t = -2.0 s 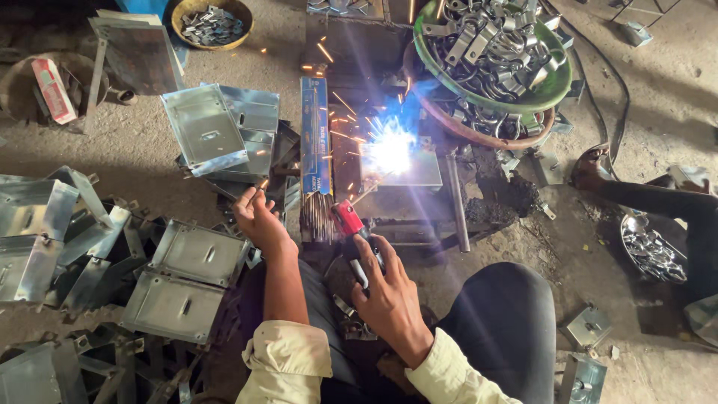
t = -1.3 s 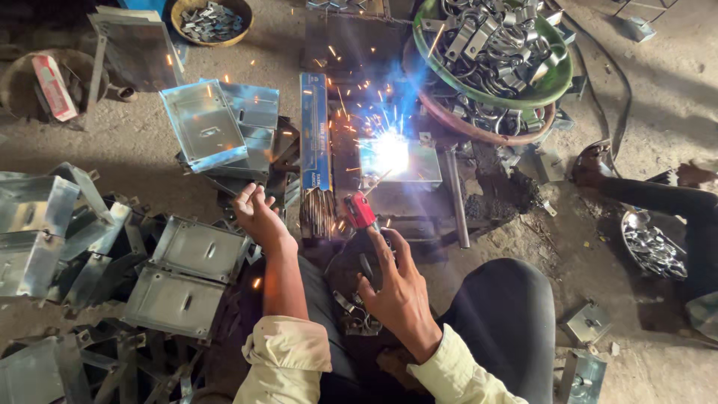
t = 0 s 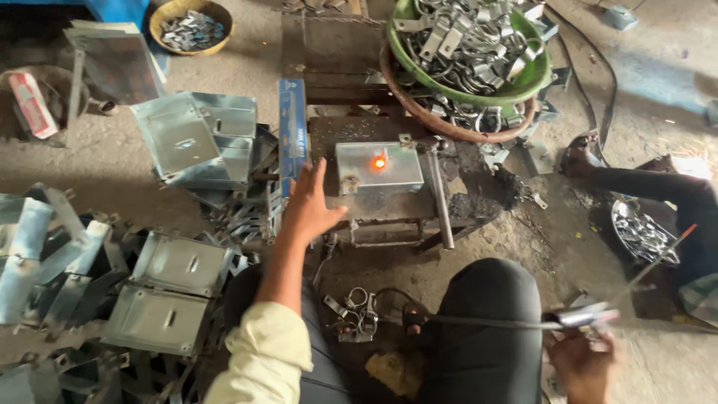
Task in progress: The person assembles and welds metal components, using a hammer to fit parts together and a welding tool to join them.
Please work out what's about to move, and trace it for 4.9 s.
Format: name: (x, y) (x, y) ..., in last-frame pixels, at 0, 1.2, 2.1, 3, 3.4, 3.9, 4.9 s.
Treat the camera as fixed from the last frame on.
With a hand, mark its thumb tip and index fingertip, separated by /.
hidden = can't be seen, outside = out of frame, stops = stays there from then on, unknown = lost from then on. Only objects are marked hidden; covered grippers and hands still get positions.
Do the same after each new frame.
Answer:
red and black welding electrode holder: (583, 318) (519, 329) stops
galvanized metal box: (378, 167) (530, 223) (619, 219) hidden hidden hidden hidden
galvanized metal box: hidden hidden hidden outside outside outside (321, 185)
left hand: (345, 208)/(321, 161) (501, 277)/(490, 260) (266, 258)/(272, 240) (77, 365)/(10, 374) (24, 376)/outside (40, 366)/(29, 373) (328, 187)/(319, 178)
right hand: (607, 326)/(577, 310) (486, 281)/(491, 271) (652, 259)/(645, 259) (353, 277)/(351, 258) (343, 277)/(339, 259) (352, 280)/(345, 265) (350, 283)/(349, 266)

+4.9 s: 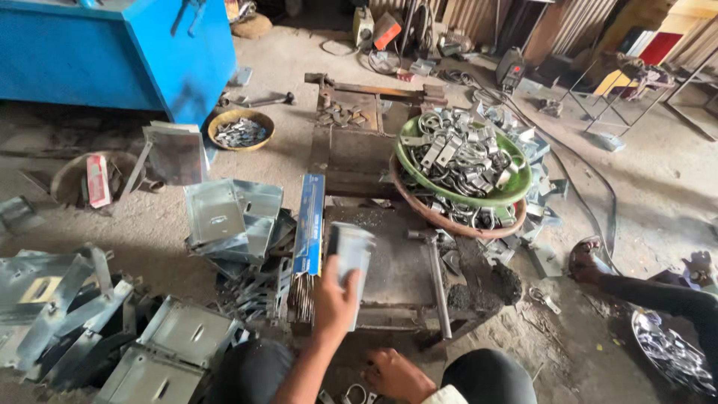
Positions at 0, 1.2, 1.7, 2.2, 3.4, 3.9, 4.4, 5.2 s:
galvanized metal box: (349, 269) (388, 302) (393, 305) (388, 297) (388, 297) (388, 300) (390, 298) (394, 298)
metal-handled hammer: (438, 281) (438, 281) (438, 281) (438, 281) (438, 281) (438, 272) (462, 312) (460, 347)
steel ring clamp with tab: hidden hidden (484, 182) (424, 233) (377, 290) (387, 300) (394, 299) (397, 300)
left hand: (355, 272)/(348, 263) (407, 361)/(408, 335) (421, 360)/(409, 336) (394, 318)/(389, 296) (381, 312)/(382, 300) (402, 353)/(391, 320) (406, 349)/(401, 318) (411, 351)/(403, 324)
right hand: (366, 374)/(367, 356) (463, 176)/(479, 151) (475, 186)/(485, 177) (440, 239)/(441, 228) (386, 299)/(388, 286) (431, 303)/(447, 297) (444, 380)/(446, 353) (460, 379)/(466, 365)

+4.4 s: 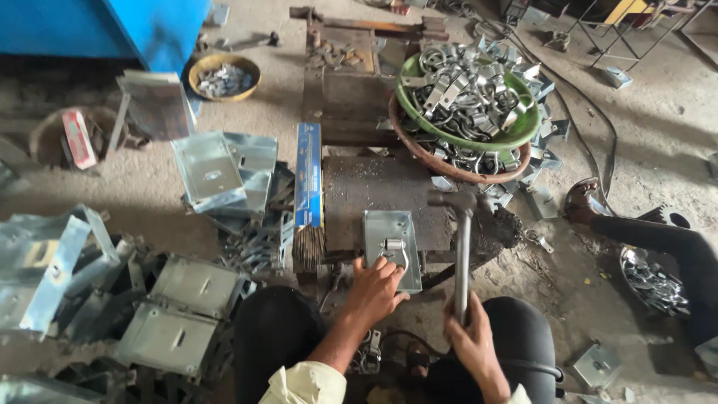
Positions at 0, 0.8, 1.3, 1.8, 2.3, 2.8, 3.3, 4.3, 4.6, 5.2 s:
red and black welding electrode holder: hidden hidden hidden hidden hidden hidden hidden (554, 389) (563, 378) (482, 252)
galvanized metal box: (392, 250) (395, 250) (391, 250) (396, 259) (374, 214) (370, 211) (372, 210) (373, 199) (373, 198) (377, 206)
metal-handled hammer: (462, 258) (460, 291) (575, 359) (474, 277) (504, 305) (409, 264) (439, 245) (429, 224) stops
steel ring clamp with tab: (395, 251) (399, 251) (395, 251) (392, 267) (391, 237) (383, 237) (384, 231) (373, 191) (373, 190) (379, 196)
left hand: (409, 296)/(403, 269) (414, 298)/(406, 274) (412, 297)/(403, 269) (414, 302)/(402, 285) (380, 174)/(369, 185) (379, 167)/(368, 182) (381, 168)/(368, 187) (365, 225)/(362, 223) (376, 200)/(366, 180) (375, 190)/(374, 185)
right hand: (447, 321)/(448, 297) (461, 319)/(467, 307) (553, 346)/(541, 345) (466, 328)/(454, 322) (491, 330)/(503, 293) (407, 275)/(416, 239) (432, 226)/(435, 210) (542, 383)/(537, 382) (575, 347)/(562, 339) (460, 267)/(503, 244)

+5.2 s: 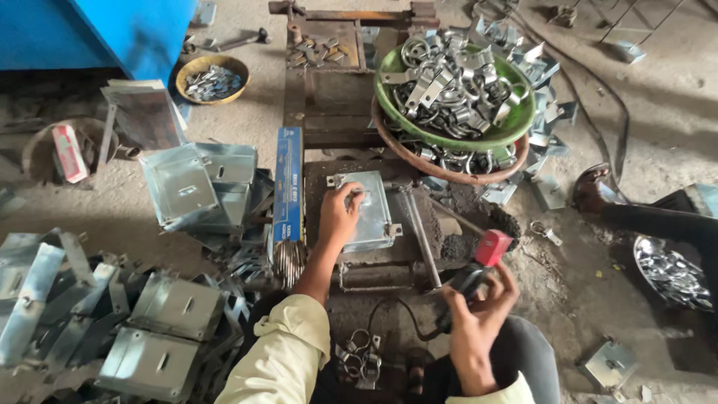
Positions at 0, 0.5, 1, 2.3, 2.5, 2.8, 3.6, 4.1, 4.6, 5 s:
red and black welding electrode holder: (477, 269) (455, 264) (455, 268) (452, 265) (452, 265) (448, 267) (446, 269) (448, 265) stops
right hand: (452, 287)/(502, 260) (431, 286)/(475, 257) (433, 292)/(475, 261) (432, 289)/(470, 259) (433, 289)/(469, 260) (426, 289)/(466, 258) stops

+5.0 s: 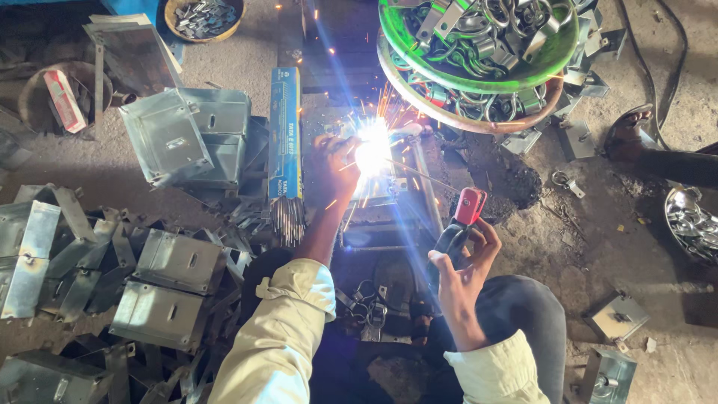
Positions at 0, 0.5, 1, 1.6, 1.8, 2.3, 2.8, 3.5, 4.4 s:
red and black welding electrode holder: (459, 227) (460, 227) (460, 226) (457, 227) (457, 226) (547, 246) (553, 354) hidden (587, 395)
galvanized metal box: (365, 163) (366, 162) (366, 162) (364, 163) (366, 161) (368, 161) (377, 158) (379, 143) (355, 193)
steel ring clamp with tab: hidden hidden (366, 150) hidden hidden hidden (377, 148) (378, 130) (375, 180)
left hand: (350, 151)/(358, 139) (354, 146)/(359, 139) (354, 147)/(362, 141) (353, 149)/(362, 139) (354, 151)/(362, 138) (358, 146)/(359, 138) (389, 198)/(345, 176) (420, 180)/(351, 166) (331, 211)/(340, 210)
right hand: (434, 253)/(480, 221) (433, 252)/(482, 220) (433, 251)/(480, 220) (433, 251)/(478, 220) (431, 251)/(477, 219) (553, 256)/(560, 233) (532, 347)/(529, 337) (505, 345)/(503, 338) (468, 358)/(467, 348)

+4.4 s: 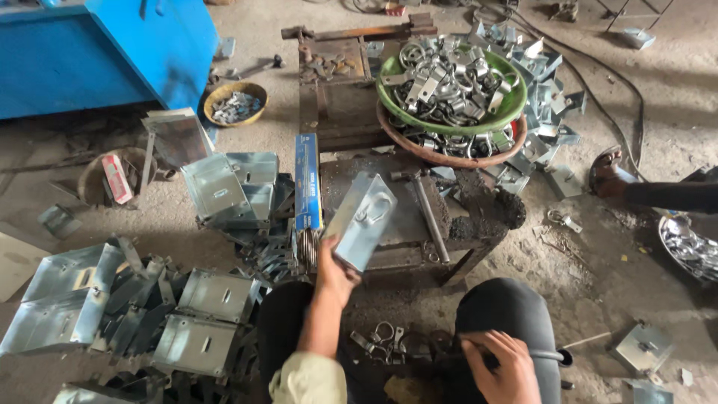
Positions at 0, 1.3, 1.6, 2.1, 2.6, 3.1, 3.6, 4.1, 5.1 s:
red and black welding electrode holder: (563, 358) (559, 364) (573, 322) (443, 236) (454, 237) (463, 243) (458, 241) (458, 237) (463, 233)
galvanized metal box: (361, 221) (379, 202) (386, 216) (376, 204) stops
left hand: (344, 236)/(351, 241) (364, 236)/(351, 220) (361, 250)/(347, 194) (347, 252)/(331, 221) (338, 252)/(316, 227) (338, 253)/(318, 232) (336, 252)/(319, 233) stops
right hand: (464, 343)/(462, 335) (570, 383)/(577, 387) (598, 325)/(577, 316) (425, 258)/(459, 229) (433, 262)/(468, 233) (438, 264)/(474, 242) (433, 262)/(467, 239) (436, 259)/(467, 235) (446, 253)/(482, 228)

